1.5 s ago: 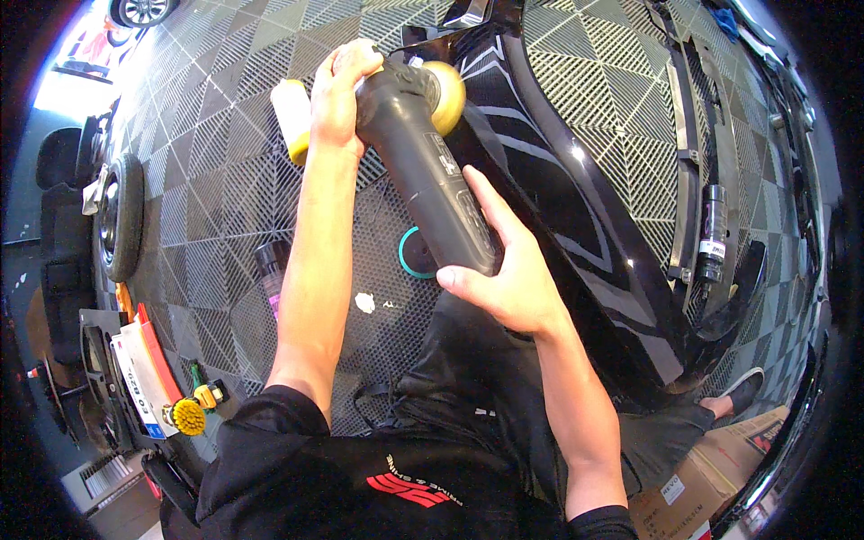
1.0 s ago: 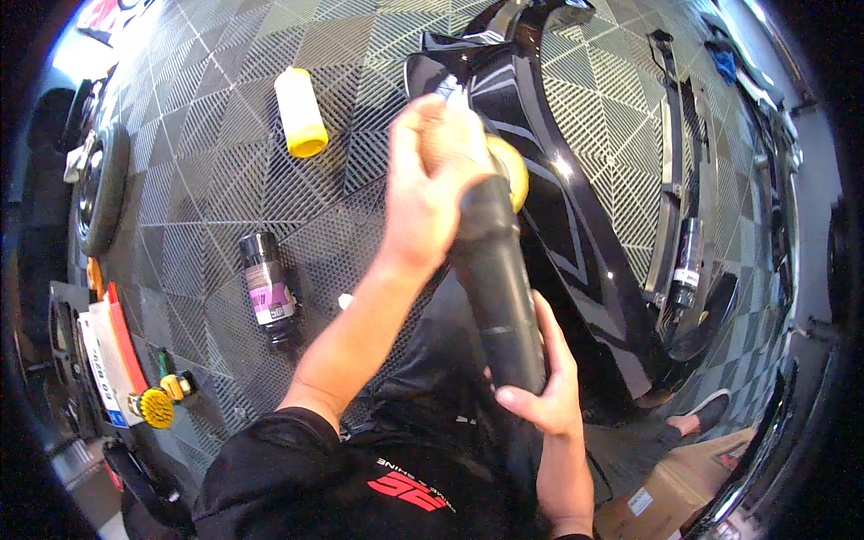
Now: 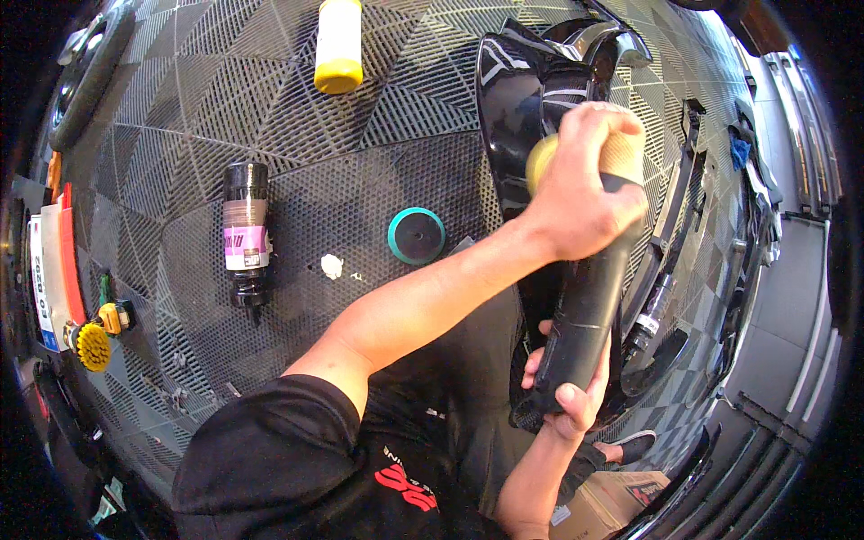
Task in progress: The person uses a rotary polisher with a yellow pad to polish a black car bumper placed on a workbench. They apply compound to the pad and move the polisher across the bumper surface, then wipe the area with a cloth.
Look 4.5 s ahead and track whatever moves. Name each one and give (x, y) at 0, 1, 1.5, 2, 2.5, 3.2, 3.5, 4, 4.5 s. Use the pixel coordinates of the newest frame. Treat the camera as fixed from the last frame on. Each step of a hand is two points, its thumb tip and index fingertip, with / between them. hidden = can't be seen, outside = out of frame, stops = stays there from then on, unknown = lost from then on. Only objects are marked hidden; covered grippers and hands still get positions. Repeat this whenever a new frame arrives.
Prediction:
black rotary polisher with yellow pad: (594, 256) (481, 232) (479, 234) (491, 160) (528, 161) (544, 209) (559, 237) (486, 216) (484, 284)
left hand: (632, 195)/(629, 133) (460, 176)/(459, 118) (454, 177)/(453, 119) (447, 64)/(449, 39) (498, 43)/(493, 23) (531, 92)/(531, 57) (564, 142)/(572, 99) (451, 110)/(455, 70) (460, 215)/(466, 156)
right hand: (565, 389)/(597, 303) (458, 372)/(511, 290) (453, 376)/(505, 294) (486, 310)/(531, 205) (540, 294)/(564, 199) (526, 361)/(560, 259) (508, 390)/(553, 296) (457, 356)/(514, 274) (452, 412)/(498, 346)

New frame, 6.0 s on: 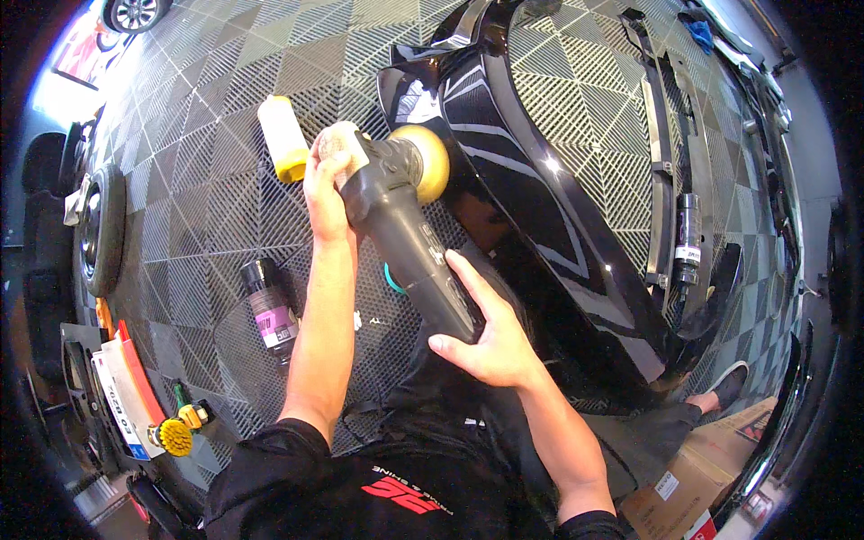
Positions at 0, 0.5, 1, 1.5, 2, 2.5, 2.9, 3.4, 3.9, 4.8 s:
black rotary polisher with yellow pad: (400, 227) (443, 291) (439, 262) (537, 258) (589, 306) (644, 370) (686, 394) (677, 391) (615, 385) (659, 424)
left hand: (341, 156)/(338, 130) (395, 236)/(384, 187) (381, 190)/(377, 147) (527, 177)/(522, 114) (597, 231)/(607, 181) (670, 318)/(686, 291) (721, 352)/(724, 336) (715, 347)/(716, 332) (652, 340)/(656, 326) (694, 397)/(697, 393)
right hand: (434, 346)/(450, 255) (467, 415)/(493, 343) (464, 390)/(489, 310) (518, 406)/(543, 305) (544, 434)/(573, 347) (591, 464)/(614, 397) (667, 453)/(672, 413) (648, 455)/(660, 414) (549, 471)/(577, 405) (646, 432)/(655, 414)

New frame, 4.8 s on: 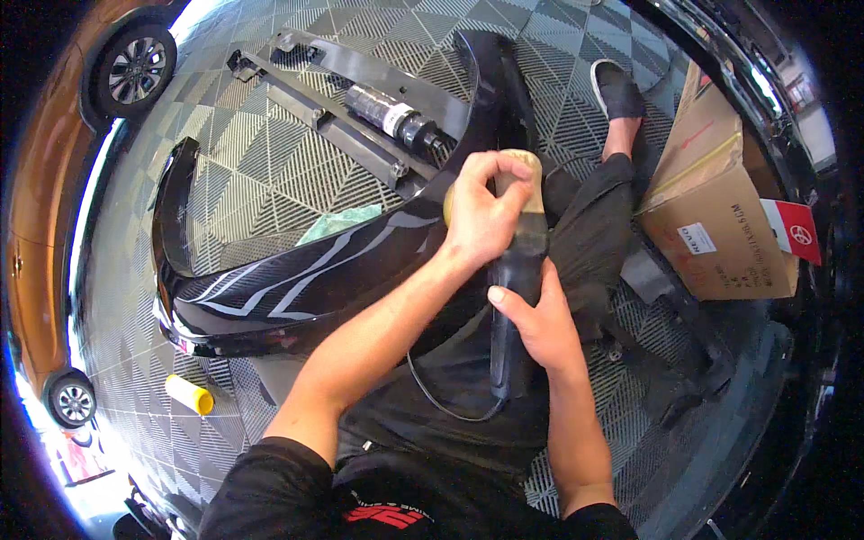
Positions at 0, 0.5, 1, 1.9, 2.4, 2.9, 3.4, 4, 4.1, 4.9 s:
black rotary polisher with yellow pad: (518, 259) (432, 279) (338, 364) (598, 429) (603, 414) (583, 432) (578, 448) (588, 451) stops
left hand: (516, 185)/(515, 177) (455, 220)/(453, 209) (296, 352)/(275, 338) (529, 379)/(533, 346) (514, 391)/(519, 363) (513, 398)/(515, 375) (504, 397)/(506, 376) (411, 337)/(418, 322) (403, 332)/(400, 321) (363, 338)/(366, 320)
right hand: (489, 298)/(519, 250) (443, 322)/(495, 248) (389, 432)/(387, 353) (664, 358)/(644, 351) (643, 380)/(630, 374) (624, 401)/(612, 396) (627, 412)/(610, 411) (686, 304)/(696, 296) (670, 248)/(686, 232) (560, 126)/(566, 142)

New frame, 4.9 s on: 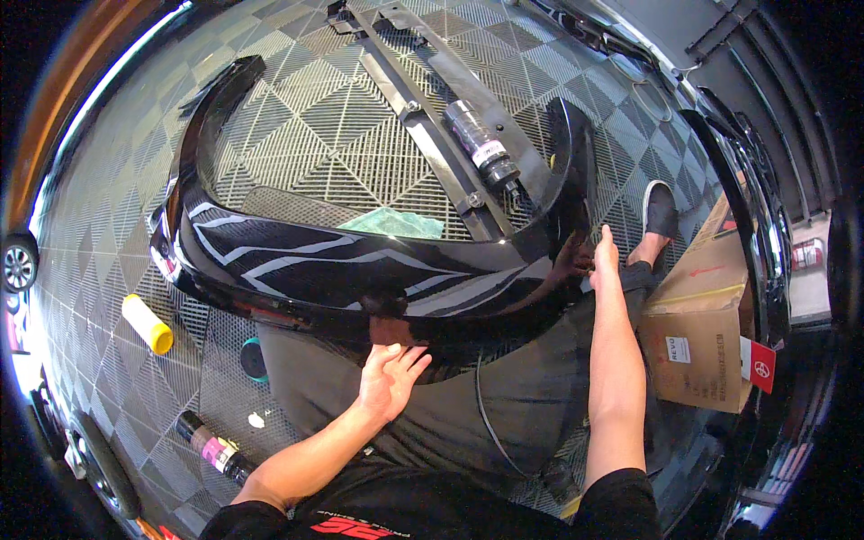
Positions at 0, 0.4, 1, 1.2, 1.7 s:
glossy black car bumper: (391, 286) (391, 286) (391, 286) (358, 282) (340, 256)
left hand: (396, 349)/(398, 331) (404, 354)/(400, 352) (189, 321)/(223, 305) (164, 307)/(195, 272) (127, 273)/(155, 239)
right hand: (605, 224)/(599, 237) (618, 218)/(600, 234) (615, 205)/(595, 225) (623, 203)/(601, 224) (658, 193)/(627, 184)

